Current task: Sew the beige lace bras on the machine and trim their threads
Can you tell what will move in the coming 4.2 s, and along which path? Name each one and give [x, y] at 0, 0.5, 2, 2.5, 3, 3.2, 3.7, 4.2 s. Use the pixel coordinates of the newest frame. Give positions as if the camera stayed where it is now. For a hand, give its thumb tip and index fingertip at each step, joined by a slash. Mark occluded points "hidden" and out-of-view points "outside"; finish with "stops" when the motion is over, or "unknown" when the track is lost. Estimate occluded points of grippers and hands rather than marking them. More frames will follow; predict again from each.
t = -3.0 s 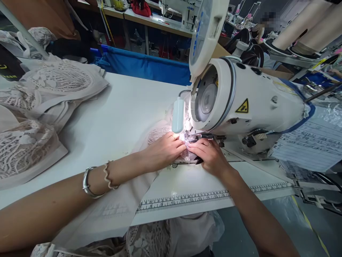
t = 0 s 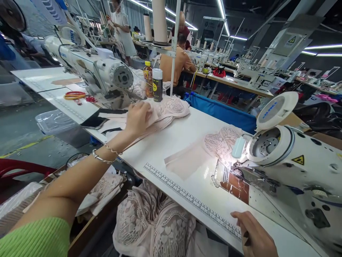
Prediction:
beige lace bra: [158, 114] [220, 242] [217, 200] [207, 194] [218, 204] [237, 213] [231, 200] [231, 200]
black and orange thread snips: [246, 239] [250, 252] [232, 203] [211, 207] [238, 217] [264, 213] [243, 184] [236, 186]
left hand: [148, 112]/[151, 113] [229, 215]/[219, 218] [212, 199]/[204, 215] [213, 161]/[208, 160] unknown
right hand: [244, 225]/[232, 216] [223, 228]/[224, 234] [221, 190]/[220, 202] [208, 204]/[208, 213] [236, 220]/[235, 223] [257, 214]/[268, 226] [239, 180]/[240, 187] [240, 185]/[237, 185]

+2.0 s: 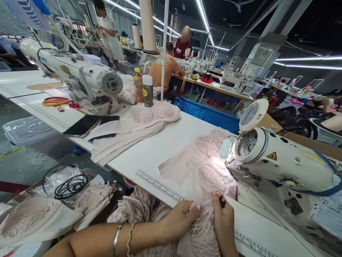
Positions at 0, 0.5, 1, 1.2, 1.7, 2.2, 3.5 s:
beige lace bra: [208, 200] [199, 196] [209, 205] [228, 212] [221, 200] stops
black and orange thread snips: [222, 202] [204, 209] [229, 215] [251, 208] [232, 183] [226, 185] [221, 186]
left hand: [204, 199]/[198, 217] [204, 163]/[199, 163] unknown
right hand: [212, 190]/[212, 202] [201, 206]/[201, 215] [227, 217]/[227, 221] [245, 209]/[255, 219] [228, 179]/[230, 186] [229, 184]/[227, 184] [229, 186]/[221, 173]

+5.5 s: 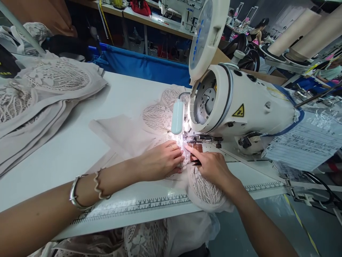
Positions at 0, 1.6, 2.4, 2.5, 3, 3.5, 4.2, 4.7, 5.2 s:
beige lace bra: [160, 112] [160, 112] [160, 112] [160, 112] [160, 112] [156, 108] [97, 94] [83, 78] hidden
beige lace bra: [187, 173] [187, 160] [188, 162] [188, 161] [186, 151] [183, 150] [187, 160] stops
black and orange thread snips: [196, 163] [197, 154] [202, 165] [201, 164] [198, 154] [202, 171] [146, 129] [150, 124] hidden
left hand: [184, 170]/[181, 165] [185, 168]/[182, 153] [185, 167]/[183, 155] [186, 166]/[183, 153] [183, 158]/[181, 147] [159, 95]/[147, 94] [52, 49]/[74, 41] outside unknown
right hand: [201, 162]/[186, 146] [199, 148]/[187, 145] [208, 155]/[191, 155] [206, 154]/[190, 153] [203, 150]/[187, 146] [202, 161]/[197, 161] [148, 120]/[144, 126] [153, 115]/[149, 124] [132, 215]/[147, 214]

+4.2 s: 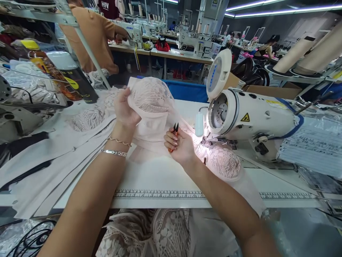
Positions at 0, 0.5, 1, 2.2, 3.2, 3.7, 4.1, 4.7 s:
beige lace bra: [151, 111] [148, 103] [166, 230] outside hidden outside outside outside
black and orange thread snips: [175, 133] [178, 130] hidden [231, 242] hidden hidden hidden [221, 254]
left hand: [130, 88]/[142, 83] [119, 82]/[131, 69] unknown
right hand: [175, 128]/[175, 131] [179, 124]/[178, 130] [179, 179]/[181, 192] outside unknown

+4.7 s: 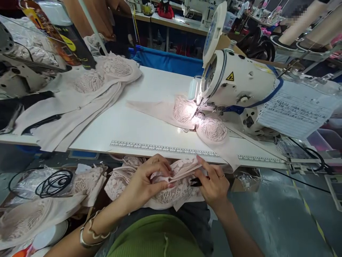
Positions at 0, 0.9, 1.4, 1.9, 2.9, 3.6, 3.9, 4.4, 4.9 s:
beige lace bra: [176, 184] [176, 185] [177, 184] [185, 192] [197, 187] [198, 192] [196, 191] stops
black and orange thread snips: [196, 182] hidden hidden hidden [220, 174] [219, 184] [234, 169] [209, 173] [216, 169]
left hand: [174, 181]/[168, 181] [164, 167]/[160, 167] [167, 169]/[160, 170] [195, 182]/[189, 188] [192, 177]/[183, 184] [206, 185]/[204, 183] [208, 176]/[203, 181] [205, 177]/[204, 181] [206, 174]/[205, 179]
right hand: [203, 171]/[192, 172] [206, 174]/[212, 184] [214, 172]/[216, 180] [193, 180]/[198, 179] [208, 171]/[209, 167] [205, 179]/[212, 184] [224, 165]/[217, 177] [206, 174]/[207, 174] [218, 166]/[213, 167]

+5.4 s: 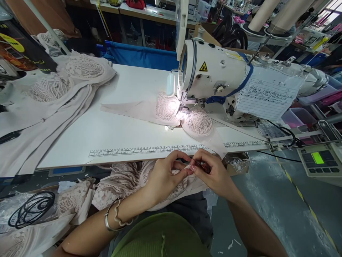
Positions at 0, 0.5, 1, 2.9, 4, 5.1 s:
beige lace bra: [186, 186] [185, 185] [184, 185] [174, 175] [177, 176] [111, 188]
black and orange thread snips: [202, 166] [202, 166] [194, 167] [237, 162] [230, 155] [164, 157]
left hand: [193, 168]/[188, 162] [192, 168]/[190, 172] [192, 170]/[193, 175] [150, 168]/[149, 166] [157, 168]/[152, 163] [68, 170]/[68, 181]
right hand: [191, 163]/[194, 169] [191, 164]/[196, 168] [191, 166]/[194, 168] [212, 156]/[214, 157] [211, 153]/[216, 151] [149, 158]/[151, 166]

